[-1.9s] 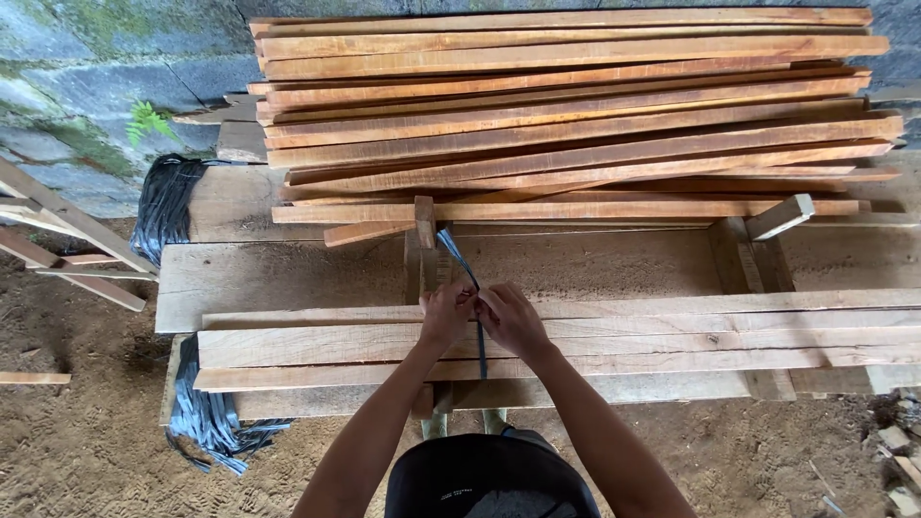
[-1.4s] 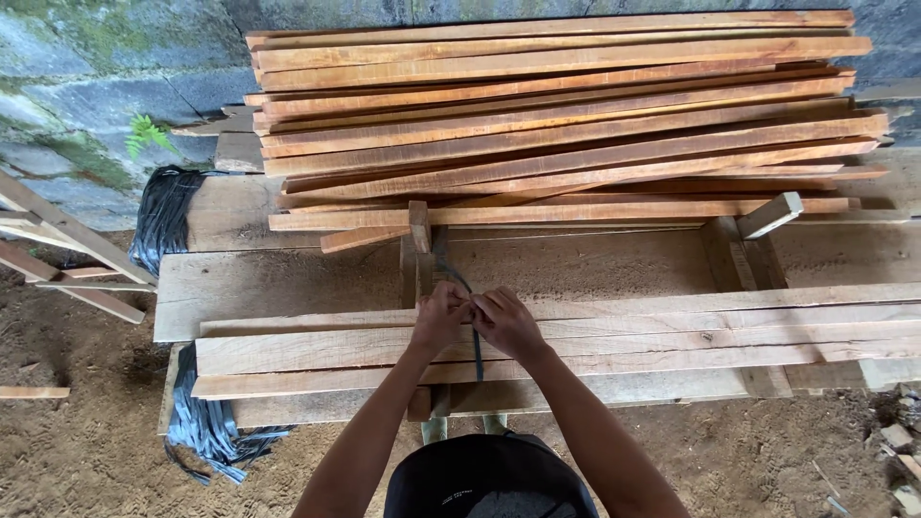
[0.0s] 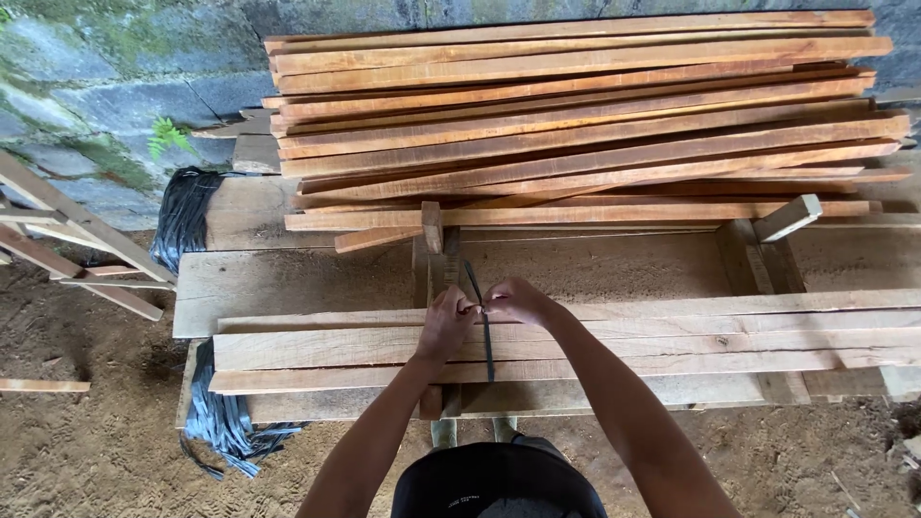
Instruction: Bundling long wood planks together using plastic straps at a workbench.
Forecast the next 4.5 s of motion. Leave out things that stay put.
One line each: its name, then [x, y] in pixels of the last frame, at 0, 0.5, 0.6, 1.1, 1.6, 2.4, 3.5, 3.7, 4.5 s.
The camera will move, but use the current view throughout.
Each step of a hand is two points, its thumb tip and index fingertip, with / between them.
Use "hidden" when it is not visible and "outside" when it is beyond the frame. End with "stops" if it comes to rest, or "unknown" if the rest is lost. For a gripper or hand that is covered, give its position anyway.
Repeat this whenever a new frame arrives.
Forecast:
left hand: [477, 308]/[461, 309] [478, 311]/[476, 310] [485, 313]/[477, 307] [479, 310]/[474, 309] [474, 315]/[468, 320] [478, 306]/[479, 310] [414, 308]/[409, 313] [391, 303]/[387, 310] [395, 307]/[392, 307]
right hand: [486, 313]/[486, 315] [486, 309]/[484, 311] [487, 308]/[484, 310] [481, 307]/[488, 311] [483, 299]/[484, 294] [480, 280]/[486, 284] [491, 286]/[505, 302] [492, 298]/[511, 316] [502, 302]/[510, 304]

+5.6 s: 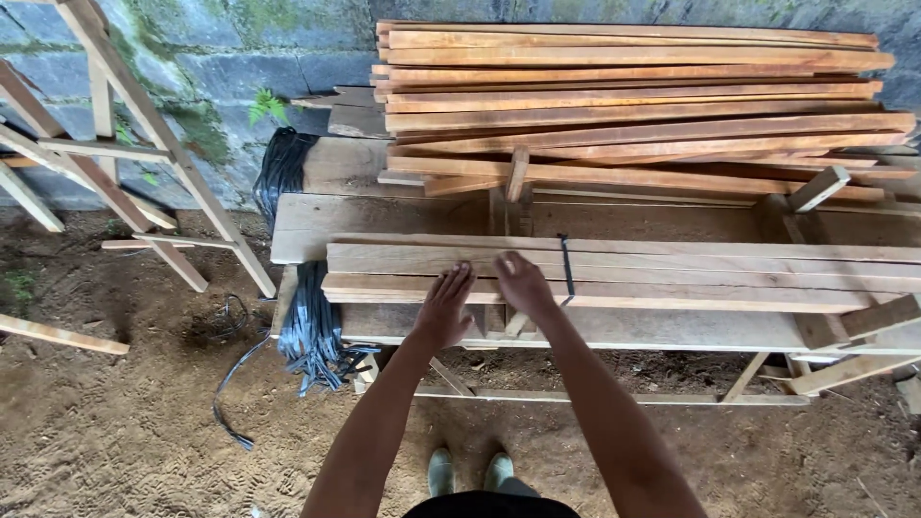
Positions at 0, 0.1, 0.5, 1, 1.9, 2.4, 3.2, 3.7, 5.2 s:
dark plastic strap: hidden hidden hidden hidden [312, 275] [497, 319] [631, 354] [679, 348] [684, 278]
left hand: [471, 321]/[475, 273] [468, 318]/[474, 271] [452, 291]/[458, 279] [313, 291]/[315, 282] [311, 264]/[315, 255] [516, 360]/[526, 348] [565, 336]/[579, 339] [513, 316]/[527, 313] [660, 275]/[667, 271]
right hand: [491, 262]/[498, 262] [487, 277]/[501, 268] [496, 268]/[506, 270] [495, 270]/[500, 275] [494, 272]/[499, 276] [505, 326]/[498, 320] [654, 364]/[646, 366] [719, 360]/[711, 358] [672, 283]/[665, 280]

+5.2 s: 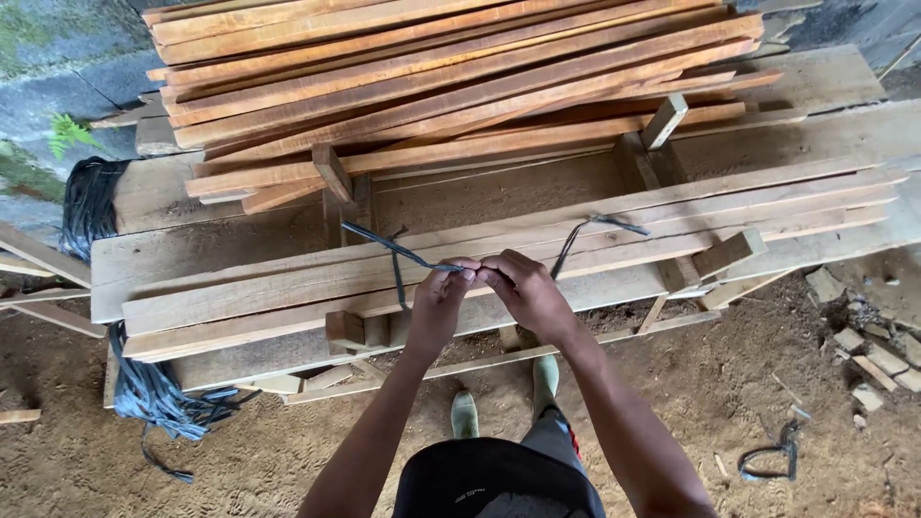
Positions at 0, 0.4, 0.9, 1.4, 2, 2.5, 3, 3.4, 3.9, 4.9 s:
dark plastic strap: [497, 268] [555, 231] [632, 192] [669, 181] [672, 176] [642, 188] [642, 203] [626, 259] [628, 268] [618, 222]
left hand: [470, 271]/[478, 264] [512, 236]/[519, 234] [562, 195]/[563, 199] [566, 190]/[569, 185] [545, 199]/[545, 193] [578, 246]/[580, 240] [558, 300]/[562, 299] [553, 289]/[536, 292] [588, 287]/[578, 288] [592, 317]/[591, 323]
right hand: [485, 276]/[478, 274] [550, 234]/[544, 235] [618, 192]/[615, 187] [659, 181]/[654, 172] [660, 165]/[657, 160] [620, 166]/[616, 162] [611, 168]/[601, 168] [584, 203]/[577, 207] [586, 202]/[580, 206] [645, 266]/[633, 245]

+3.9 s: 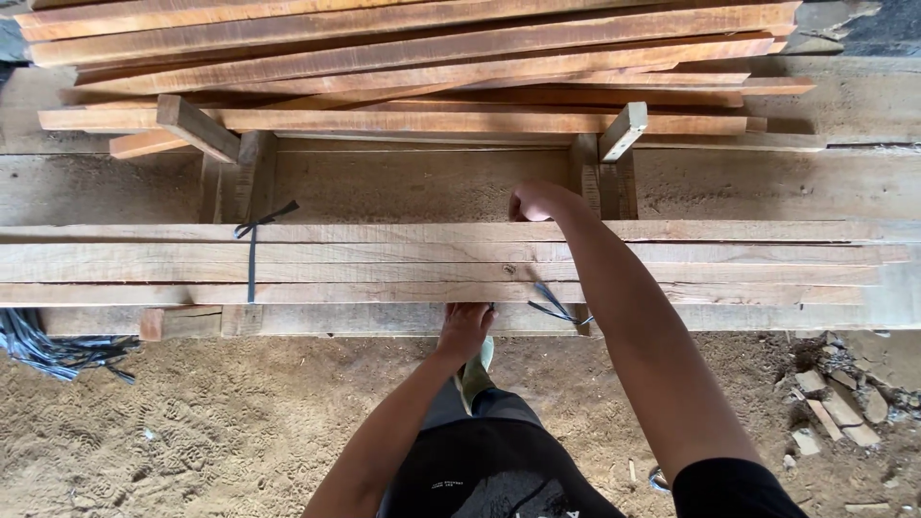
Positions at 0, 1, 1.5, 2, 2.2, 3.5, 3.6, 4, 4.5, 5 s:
dark plastic strap: [547, 302] [534, 257] [523, 273] [579, 267] [601, 247] [569, 251] [563, 253] [582, 254] [581, 253] [581, 242]
left hand: [497, 314]/[491, 310] [485, 351]/[488, 355] [502, 388]/[496, 392] [584, 324]/[585, 334] [613, 271]/[610, 283] [567, 235]/[574, 230] [566, 236]/[573, 230] [596, 218]/[579, 211] [577, 199]/[578, 189] [595, 211]/[593, 199]
right hand: [520, 218]/[514, 220] [545, 316]/[540, 288] [535, 330]/[524, 318] [585, 264]/[578, 260] [609, 219]/[599, 222] [607, 183]/[600, 182] [591, 198]/[591, 196] [588, 192]/[591, 210] [606, 171]/[593, 190] [595, 155]/[587, 169]

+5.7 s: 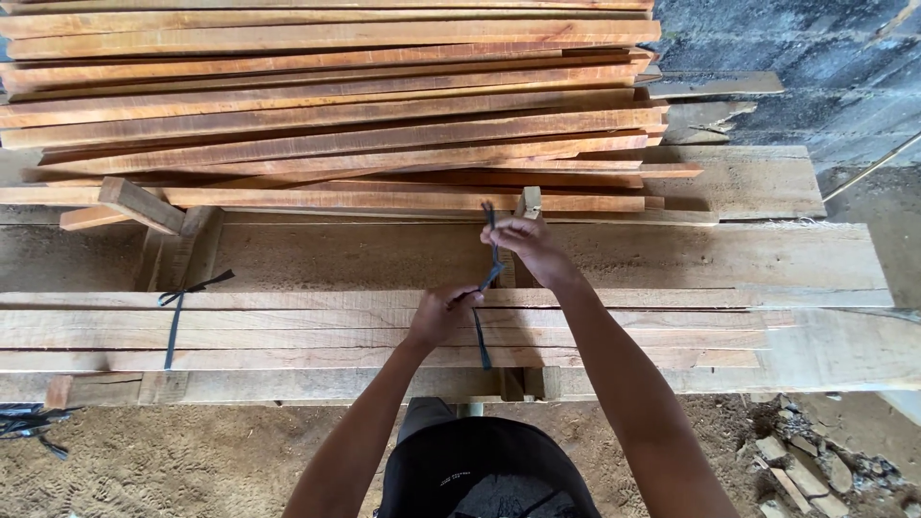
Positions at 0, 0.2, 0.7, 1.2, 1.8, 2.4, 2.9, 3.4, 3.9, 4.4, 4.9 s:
left hand: [476, 294]/[478, 282] [455, 264]/[459, 257] [483, 283]/[483, 275] [478, 269]/[471, 261] [490, 286]/[489, 276] [486, 278]/[486, 271] [483, 279]/[478, 274] [485, 274]/[483, 271] [490, 287]/[484, 287] [479, 276]/[480, 284] [478, 275]/[456, 313]
right hand: [488, 233]/[483, 228] [486, 270]/[486, 262] [491, 229]/[490, 222] [495, 261]/[497, 254] [501, 252]/[500, 243] [504, 254]/[502, 251] [499, 265]/[499, 262] [495, 274]/[492, 267] [507, 266]/[505, 264] [490, 275]/[495, 285] [491, 274]/[485, 270]

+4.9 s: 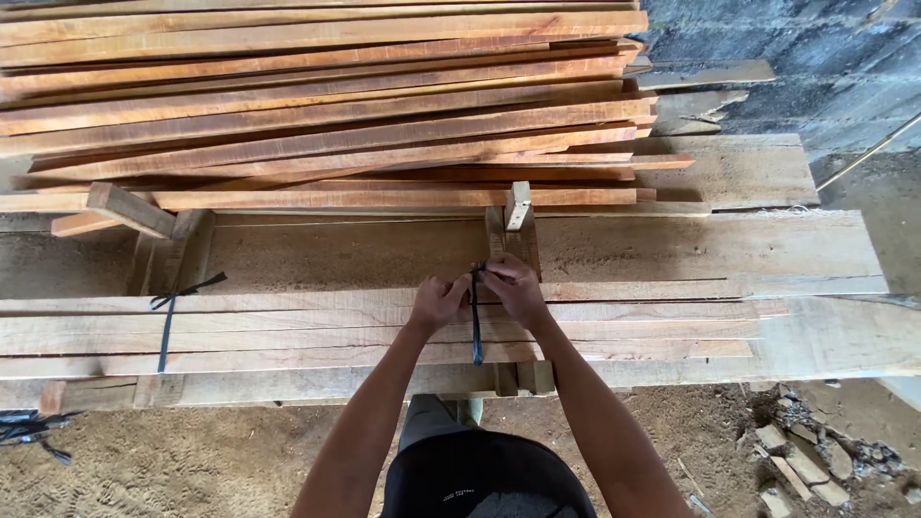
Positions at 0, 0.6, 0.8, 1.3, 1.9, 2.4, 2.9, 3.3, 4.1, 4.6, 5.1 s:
left hand: [471, 273]/[451, 311] [477, 272]/[475, 281] [478, 270]/[478, 280] [472, 265]/[475, 276] [464, 260]/[471, 267] [471, 269]/[478, 264] [476, 274]/[481, 263] [480, 266]/[479, 277] [485, 263]/[466, 293] [474, 274]/[472, 280] [475, 281]/[476, 269]
right hand: [485, 272]/[479, 268] [487, 271]/[481, 259] [490, 270]/[484, 256] [490, 273]/[484, 263] [507, 251]/[506, 253] [497, 257]/[495, 252] [495, 259]/[492, 262] [490, 270]/[488, 266] stops

